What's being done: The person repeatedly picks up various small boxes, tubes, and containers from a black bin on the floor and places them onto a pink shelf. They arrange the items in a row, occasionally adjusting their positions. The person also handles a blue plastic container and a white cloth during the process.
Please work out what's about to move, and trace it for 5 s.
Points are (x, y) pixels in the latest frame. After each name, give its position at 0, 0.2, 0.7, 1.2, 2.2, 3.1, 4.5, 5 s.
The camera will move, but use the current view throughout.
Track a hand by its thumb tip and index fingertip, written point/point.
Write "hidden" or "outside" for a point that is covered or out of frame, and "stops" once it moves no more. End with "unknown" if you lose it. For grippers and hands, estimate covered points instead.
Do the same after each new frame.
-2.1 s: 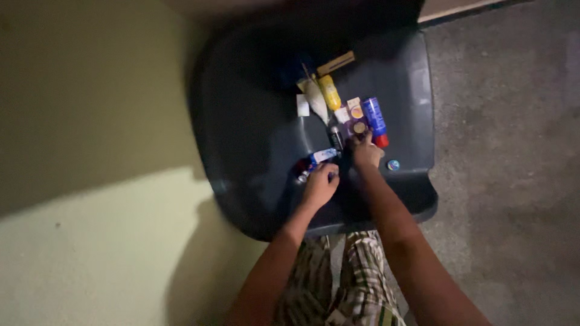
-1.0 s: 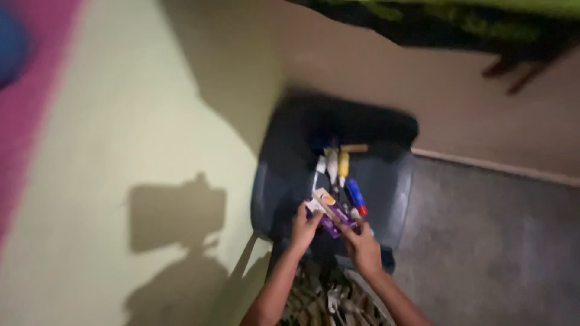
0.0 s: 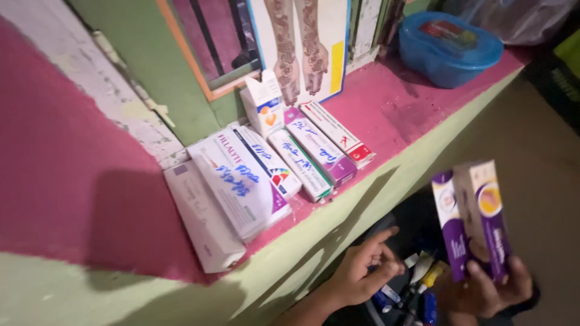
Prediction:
pair of purple cream boxes: (471, 222) (444, 164) (387, 135) (357, 123) (362, 125) (364, 121) (366, 128) (366, 128)
left hand: (394, 267)/(394, 232) (394, 266)/(396, 230) (401, 265)/(403, 230) (408, 261)/(408, 226) (407, 226)/(389, 173) (408, 207)/(385, 158) (407, 213)/(403, 183) (412, 305)/(411, 291)
right hand: (457, 259)/(470, 265) (439, 216)/(449, 209) (406, 168)/(407, 163) (390, 167)/(385, 149) (398, 166)/(413, 147) (395, 164)/(408, 147) (402, 190)/(425, 175) outside

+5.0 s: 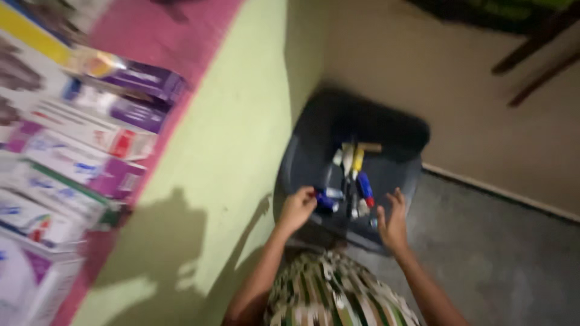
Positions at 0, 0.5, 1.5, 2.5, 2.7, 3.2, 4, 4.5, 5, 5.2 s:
long yellow box: hidden hidden (346, 138) (346, 138) (338, 135) (348, 135) (367, 134) (375, 155) (396, 165) (399, 171)
small white box: (338, 157) (338, 157) (338, 157) hidden hidden hidden (330, 175) (350, 181) (372, 163) (372, 170)
left hand: (315, 199)/(312, 189) (326, 195)/(327, 193) (342, 162)/(339, 159) (338, 158)/(335, 151) (340, 166)/(331, 155) (338, 172)/(330, 160) (334, 177)/(327, 163) (351, 178)/(347, 172) (387, 166)/(385, 153) (390, 179)/(386, 159)
right hand: (379, 208)/(389, 195) (382, 214)/(389, 203) (349, 188)/(356, 177) (344, 158)/(346, 155) (334, 144)/(341, 137) (336, 138)/(341, 136) (368, 157)/(381, 155) (385, 180)/(395, 176) (391, 201)/(403, 182) (391, 204)/(406, 177)

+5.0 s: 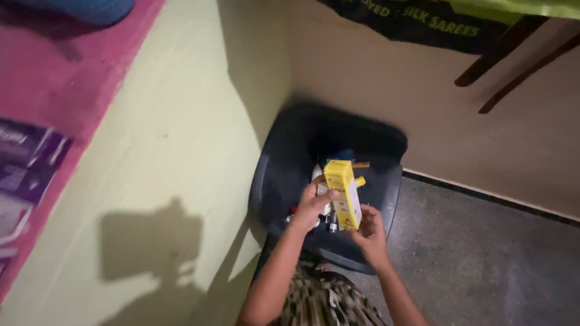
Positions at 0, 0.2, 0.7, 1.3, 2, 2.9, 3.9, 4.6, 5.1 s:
long yellow box: (343, 193) (340, 207) (282, 260) outside hidden hidden hidden hidden hidden
small white box: (322, 190) (317, 201) (276, 235) (160, 265) (19, 308) (12, 309) outside outside outside
left hand: (337, 192)/(337, 177) (337, 210)/(334, 187) (299, 242)/(288, 217) (198, 259)/(176, 239) (16, 301)/(56, 250) outside/(40, 246) outside/(29, 221) outside outside
right hand: (349, 229)/(360, 207) (345, 235)/(359, 204) (309, 241)/(315, 204) (253, 238)/(264, 217) outside (13, 185)/(17, 100) outside outside outside

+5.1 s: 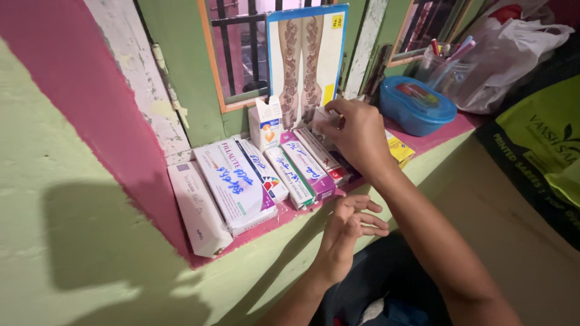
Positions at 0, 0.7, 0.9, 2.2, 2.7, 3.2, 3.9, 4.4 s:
left hand: (353, 218)/(368, 200) (352, 215)/(369, 196) (358, 218)/(374, 199) outside outside (382, 318)/outside (370, 310)/(375, 319) (369, 308)/(374, 317)
right hand: (319, 126)/(329, 108) (336, 122)/(337, 110) (341, 129)/(341, 107) outside outside outside outside (370, 304)/(368, 304)

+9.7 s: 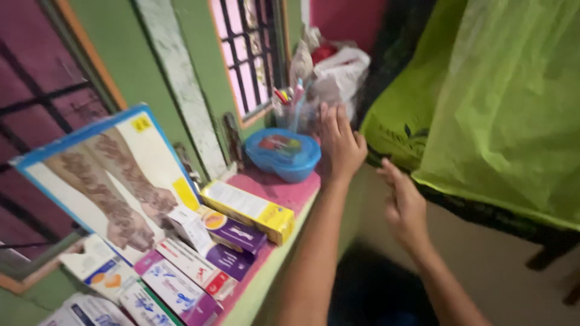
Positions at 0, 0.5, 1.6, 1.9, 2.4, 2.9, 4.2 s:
left hand: (354, 131)/(340, 103) (402, 281)/(407, 272) outside outside outside outside outside
right hand: (395, 200)/(387, 164) outside outside outside outside outside outside

